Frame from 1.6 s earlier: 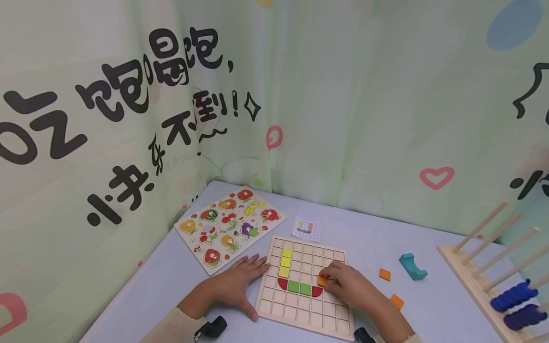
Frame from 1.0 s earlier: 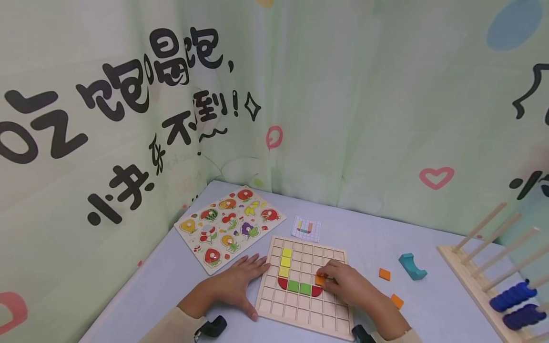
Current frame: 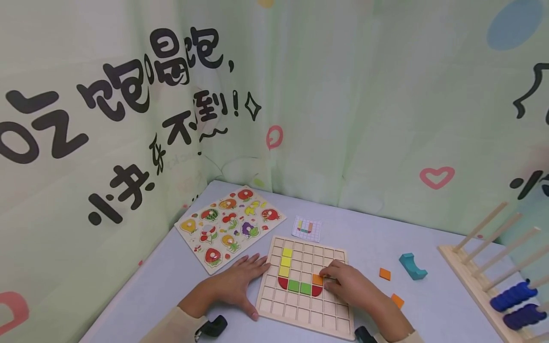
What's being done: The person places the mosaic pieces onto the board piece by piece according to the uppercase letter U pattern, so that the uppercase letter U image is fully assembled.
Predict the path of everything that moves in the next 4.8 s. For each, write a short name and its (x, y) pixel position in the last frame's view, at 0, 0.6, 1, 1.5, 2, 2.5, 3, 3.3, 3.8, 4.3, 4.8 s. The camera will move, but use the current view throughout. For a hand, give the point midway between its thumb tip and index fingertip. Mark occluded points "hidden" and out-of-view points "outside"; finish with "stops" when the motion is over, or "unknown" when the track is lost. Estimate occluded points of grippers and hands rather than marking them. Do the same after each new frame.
orange square tile: (397, 300) (397, 300) (397, 300) (397, 300) (394, 301) (393, 299) (386, 295) (378, 292) (361, 284) (343, 278) (330, 272)
right hand: (328, 278) (358, 288) (377, 295) (397, 302) (396, 297) (393, 297) (386, 296) (379, 292) (363, 284) (345, 276) (334, 270)

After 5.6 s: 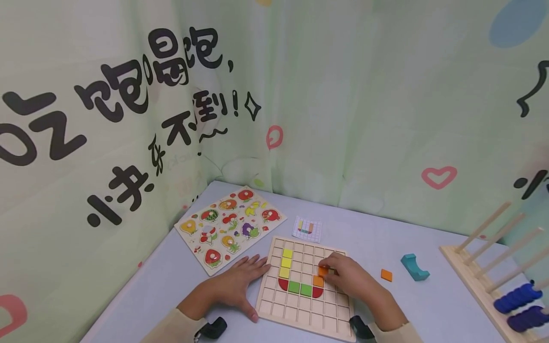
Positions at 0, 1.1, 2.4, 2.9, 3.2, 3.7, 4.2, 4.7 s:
orange square tile: (387, 275) (387, 275) hidden hidden (386, 275) (386, 274) (382, 274) (369, 271)
right hand: (326, 269) (323, 267) (367, 279) (381, 277) (387, 275) (388, 274) (384, 273) (371, 268)

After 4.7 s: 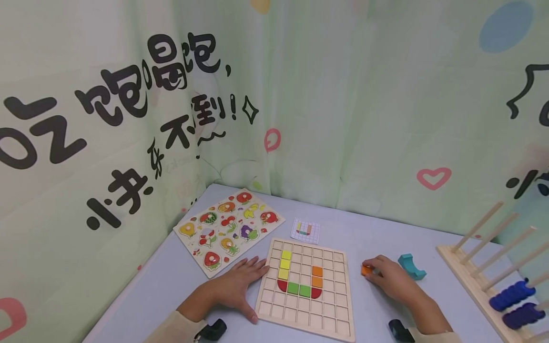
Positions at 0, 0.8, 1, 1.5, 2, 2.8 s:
orange square tile: (366, 271) (346, 266) (342, 264) (333, 263) (325, 263) (318, 261)
right hand: (368, 269) (349, 265) (344, 263) (336, 260) (328, 260) (321, 259)

